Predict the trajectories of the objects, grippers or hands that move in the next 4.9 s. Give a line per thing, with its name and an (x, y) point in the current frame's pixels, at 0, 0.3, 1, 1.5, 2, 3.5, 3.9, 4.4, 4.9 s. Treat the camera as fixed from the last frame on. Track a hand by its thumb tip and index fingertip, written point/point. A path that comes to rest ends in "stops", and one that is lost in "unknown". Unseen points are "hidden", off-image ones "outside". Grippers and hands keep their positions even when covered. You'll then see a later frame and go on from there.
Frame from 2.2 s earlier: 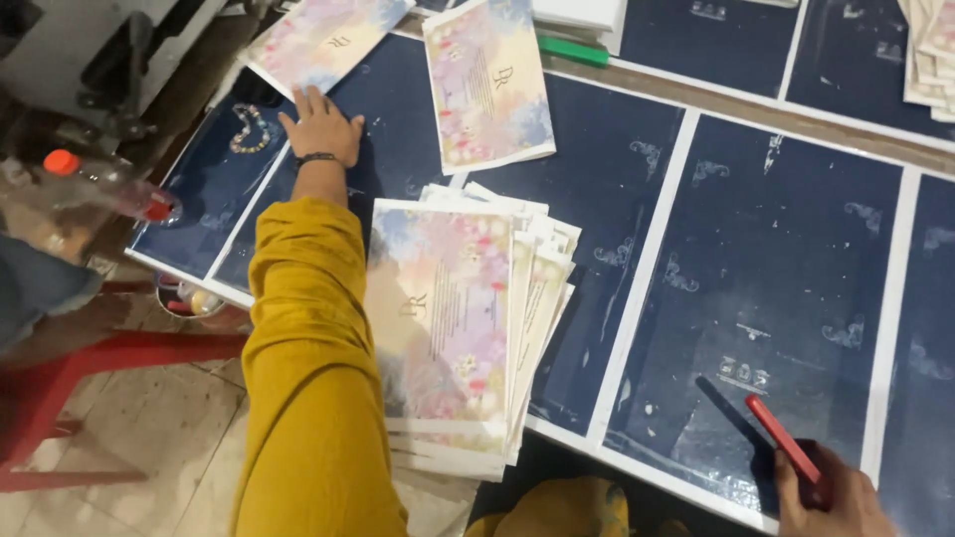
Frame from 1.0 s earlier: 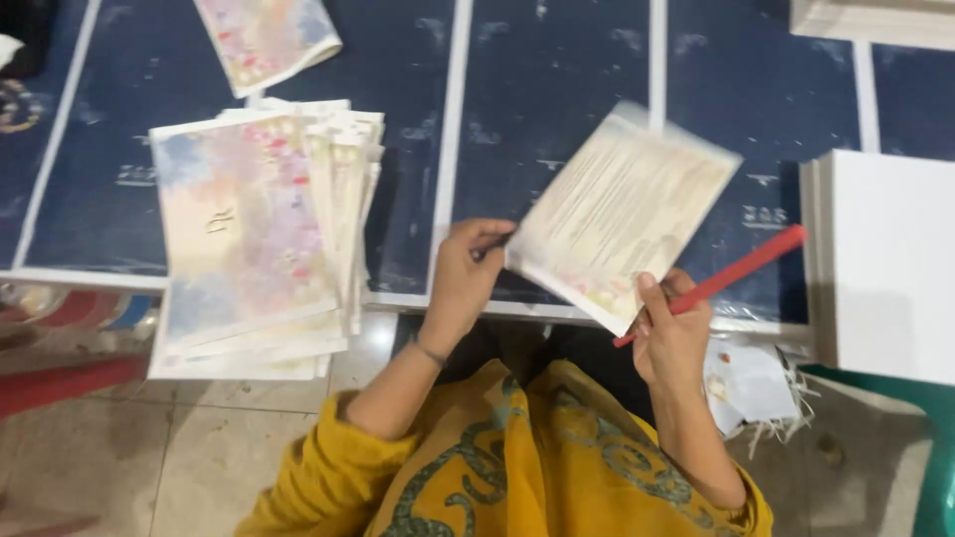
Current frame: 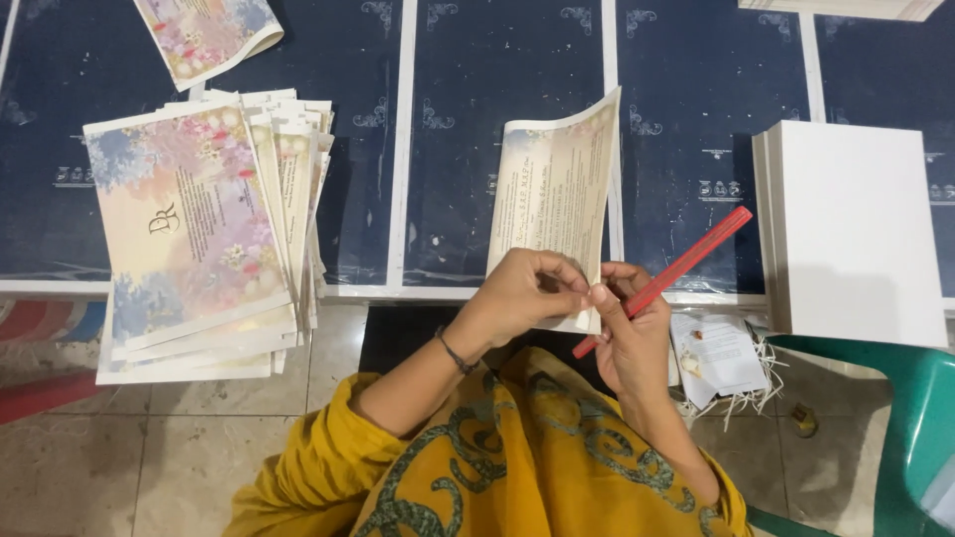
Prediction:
red folding stick: (664, 280) (676, 255) outside (913, 206) outside hidden (732, 199) (713, 197) (688, 191)
floral folded invitation card: (555, 209) (563, 208) (523, 212) (527, 212) (523, 210) (508, 205) (487, 197) (497, 195) (510, 199)
white board sheet: (861, 234) (861, 234) (851, 229) (856, 229) (860, 231) (769, 192) (581, 197) (578, 201) (588, 197)
left hand: (597, 305)/(590, 293) (501, 244)/(495, 233) (385, 269)/(371, 262) (408, 259)/(401, 256) (409, 260)/(404, 260) (483, 267)/(485, 264) (527, 277)/(521, 272) (524, 284)/(523, 260) (519, 289)/(523, 258)
right hand: (601, 283)/(606, 267) (625, 275)/(639, 245) (884, 240)/(943, 273) (811, 253)/(923, 223) (884, 238)/outside (840, 287)/(845, 259) (660, 226)/(678, 219) (650, 225)/(668, 210) (644, 239)/(667, 225)

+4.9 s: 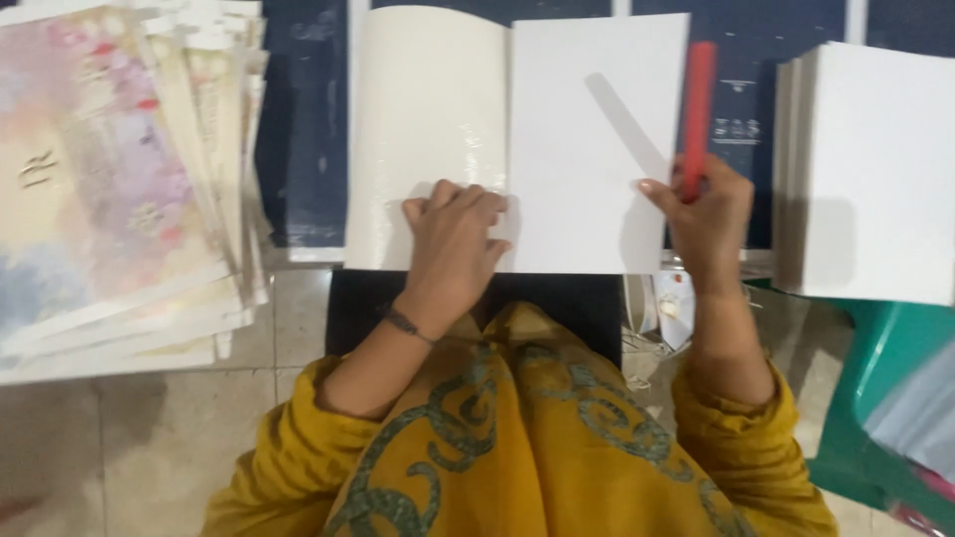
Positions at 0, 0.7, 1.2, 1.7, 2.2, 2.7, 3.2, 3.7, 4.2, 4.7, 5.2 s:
red folding stick: (697, 131) (654, 137) (676, 140) (611, 192) (476, 168) (556, 155) (658, 170) (662, 171) (665, 167) stops
floral folded invitation card: (492, 142) (493, 148) (548, 143) (548, 142) (543, 146) (540, 151) (423, 188) (127, 167) (87, 158) stops
left hand: (502, 248)/(507, 213) (433, 311)/(428, 259) (557, 223)/(560, 185) (578, 237)/(570, 177) (565, 329)/(596, 286) (485, 216)/(457, 178) (341, 200)/(333, 158) (74, 205)/(60, 187) outside outside outside
right hand: (643, 187)/(670, 171) (630, 189)/(661, 182) (619, 188)/(641, 180) (616, 224)/(617, 194) (477, 156)/(490, 176) (587, 172)/(547, 136) (674, 148)/(627, 161) (645, 168)/(628, 165) (643, 171)/(631, 171) (641, 167)/(629, 165) (641, 163)/(631, 166)

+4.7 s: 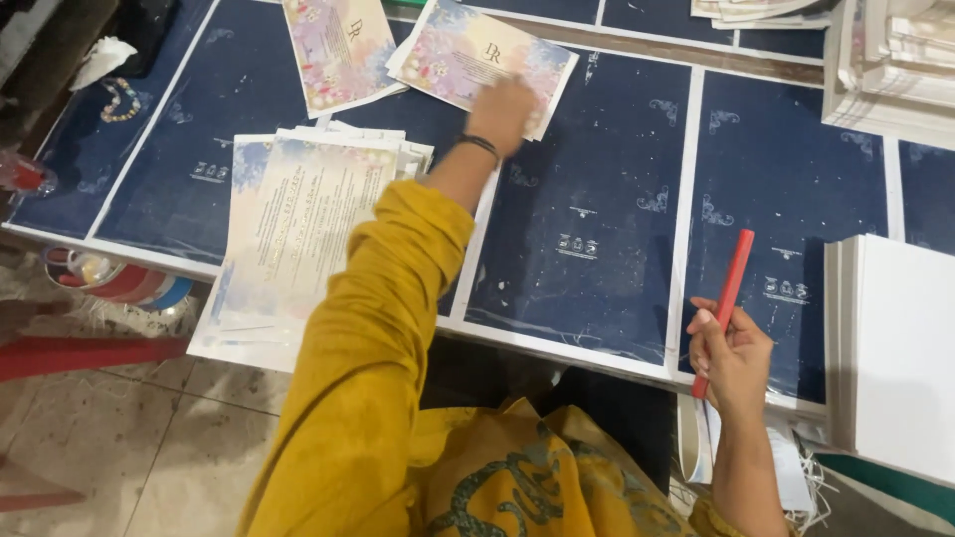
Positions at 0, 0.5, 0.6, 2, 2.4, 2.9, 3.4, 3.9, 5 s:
red folding stick: (724, 310) (725, 309) (726, 307) (743, 308) outside outside (810, 323) (785, 312) (741, 297)
floral folded invitation card: (485, 67) (497, 65) (496, 65) (665, 275) (605, 286) (615, 278) (587, 256) (579, 255) (590, 269)
white board sheet: (907, 358) (907, 358) (907, 358) (907, 358) outside outside (698, 275) (684, 273) (677, 286)
left hand: (512, 101)/(518, 98) (410, 83)/(426, 79) (407, 83)/(422, 80) (592, 279)/(597, 258) (461, 307)/(451, 309) (489, 295)/(488, 290) (605, 341)/(590, 343) (594, 343)/(597, 317) (552, 394)/(575, 375)
right hand: (703, 310)/(692, 307) (703, 308)/(694, 308) (704, 308)/(695, 306) (714, 353)/(741, 331) (888, 369)/(938, 391) outside (738, 331)/(766, 336) (724, 324)/(749, 321) (706, 338)/(739, 335)

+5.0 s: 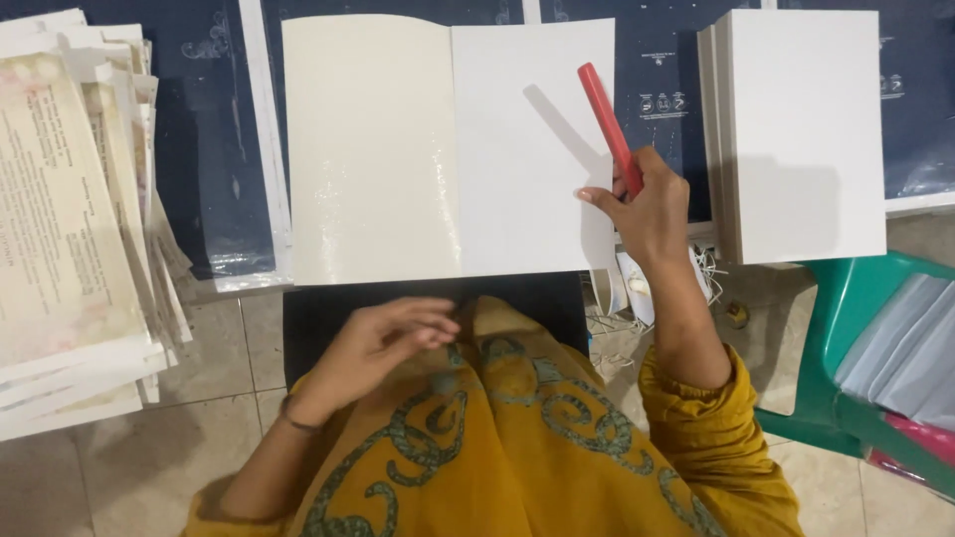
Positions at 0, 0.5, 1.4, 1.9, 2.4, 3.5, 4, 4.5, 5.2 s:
red folding stick: (612, 134) (590, 131) (551, 186) (604, 101) (427, 29) (619, 118) (618, 111) (612, 129) (604, 185)
floral folded invitation card: (445, 149) (438, 127) (483, 136) (484, 138) (484, 152) (18, 177) outside stops
floral folded invitation card: hidden hidden hidden hidden outside outside outside outside (489, 99)
left hand: (428, 327)/(448, 296) (303, 271)/(274, 274) (522, 217)/(490, 136) (537, 273)/(537, 191) (526, 324)/(552, 270) outside outside unknown
right hand: (586, 193)/(617, 179) (573, 192)/(606, 176) (546, 245)/(560, 190) (621, 158)/(613, 123) (441, 25)/(472, 46) (630, 123)/(600, 154) (615, 135)/(600, 148) (579, 158)/(573, 151) (556, 217)/(563, 195)

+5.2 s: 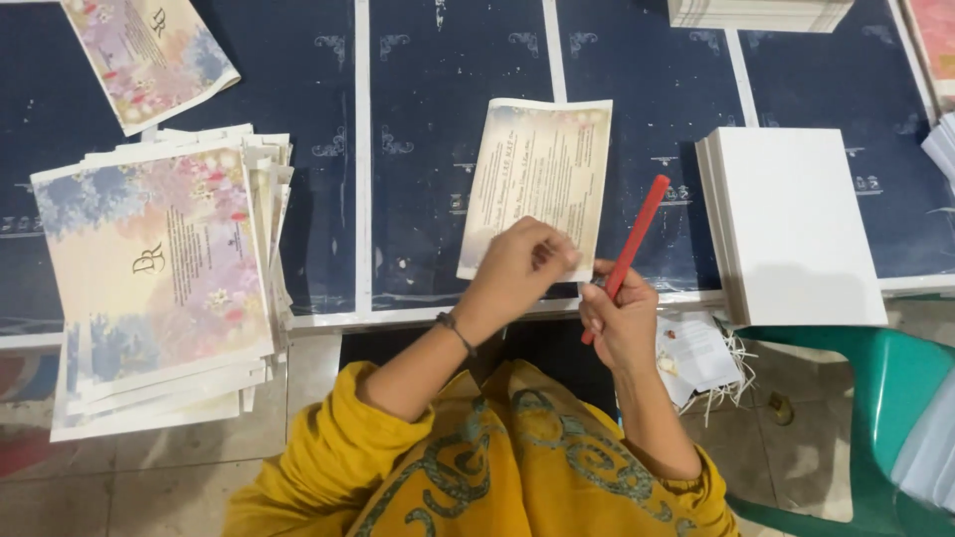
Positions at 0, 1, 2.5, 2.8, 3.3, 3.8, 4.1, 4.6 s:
red folding stick: (627, 257) (668, 254) (905, 210) (936, 221) (739, 228) (644, 191) (645, 189) (603, 197)
floral folded invitation card: (537, 186) (549, 187) (474, 222) (475, 222) (467, 221) (458, 221) (456, 220) (472, 230)
white board sheet: (801, 225) (801, 225) (798, 217) (843, 211) (616, 182) (533, 206) (539, 206) (530, 219)
left hand: (575, 255)/(567, 255) (494, 240)/(495, 231) (403, 291)/(392, 294) (402, 293)/(391, 295) (500, 298)/(498, 279) (487, 302)/(484, 281) (487, 303)/(484, 284) (478, 310)/(486, 284)
right hand: (587, 281)/(593, 264) (615, 275)/(627, 266) (824, 237)/(884, 260) (841, 232)/(936, 232) (681, 234)/(714, 228) (598, 231)/(630, 259) (595, 235)/(625, 230) (589, 249)/(618, 237)

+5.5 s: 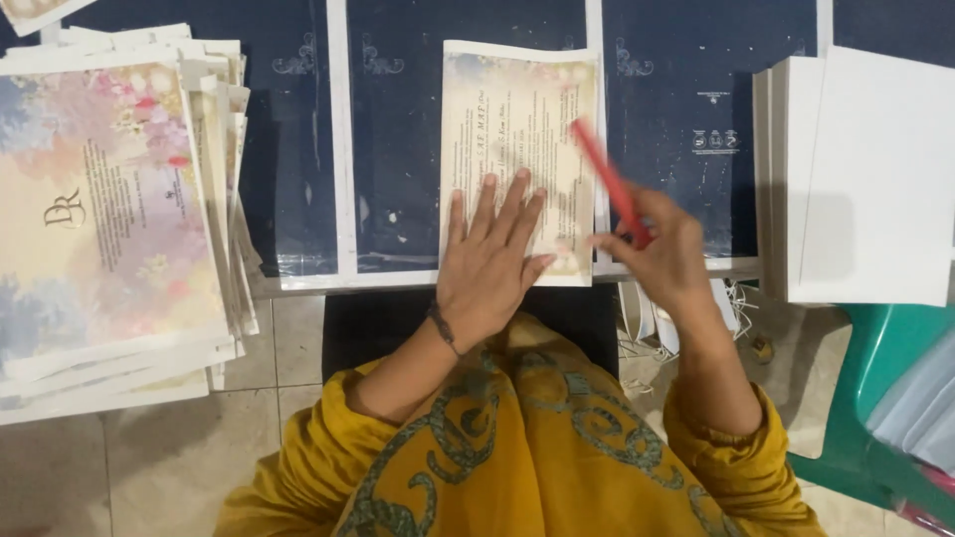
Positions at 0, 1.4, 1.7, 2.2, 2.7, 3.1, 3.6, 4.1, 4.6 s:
red folding stick: (612, 185) (580, 116) (674, 147) (699, 135) (707, 155) (687, 155) (683, 166) (688, 177) (623, 227)
floral folded invitation card: (518, 161) (523, 166) (360, 186) (103, 238) (60, 201) stops
floral folded invitation card: (52, 9) (52, 9) (52, 9) (52, 9) outside outside outside (585, 21) (520, 148)
left hand: (554, 250)/(542, 194) (489, 225)/(446, 181) (311, 255)/(253, 202) (4, 192)/outside outside outside outside (405, 43)/(400, 19) (588, 262)/(563, 261)
right hand: (589, 240)/(612, 195) (608, 143)/(595, 113) (685, 151)/(657, 162) (679, 168)/(673, 155) (688, 183)/(685, 160) (671, 183)/(664, 155) (660, 194)/(652, 168) (698, 151)/(640, 164) (584, 241)/(572, 222)

